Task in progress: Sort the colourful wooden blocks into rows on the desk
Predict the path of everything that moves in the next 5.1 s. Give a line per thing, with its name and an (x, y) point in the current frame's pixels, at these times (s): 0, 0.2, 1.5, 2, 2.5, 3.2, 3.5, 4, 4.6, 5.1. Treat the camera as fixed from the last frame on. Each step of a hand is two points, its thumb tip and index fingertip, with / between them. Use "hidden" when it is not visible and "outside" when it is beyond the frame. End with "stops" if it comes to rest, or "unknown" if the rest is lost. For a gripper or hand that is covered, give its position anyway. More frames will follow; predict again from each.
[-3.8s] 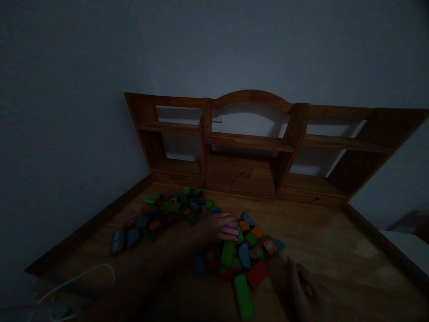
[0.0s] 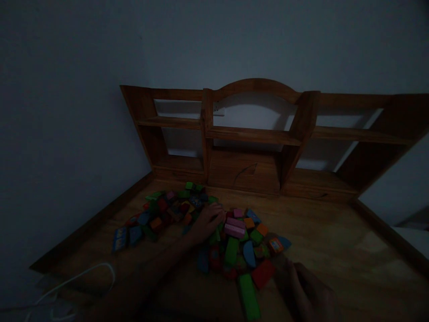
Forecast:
long green block: (214, 236) (213, 238) (206, 235) stops
left hand: (227, 213)/(221, 224) (227, 215)/(224, 222) (200, 210)/(201, 198) (202, 208)/(199, 199) (207, 204)/(202, 196) (207, 205)/(203, 196) (205, 205)/(202, 199) stops
right hand: (289, 267)/(285, 278) (287, 268)/(283, 276) (288, 267)/(278, 270) (283, 268)/(277, 270) (282, 268)/(277, 267) stops

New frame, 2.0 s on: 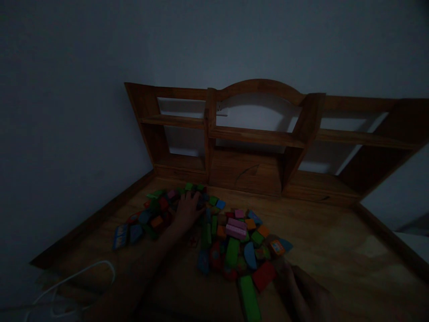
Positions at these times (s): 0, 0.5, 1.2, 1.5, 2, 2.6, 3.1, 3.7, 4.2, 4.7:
left hand: (203, 207)/(200, 198) (208, 204)/(203, 196) (208, 205)/(204, 195) (206, 205)/(203, 198) (207, 204)/(204, 199) (206, 204)/(204, 200) (208, 204)/(205, 200) (207, 203)/(205, 198) (205, 207)/(206, 200) (209, 200)/(207, 193)

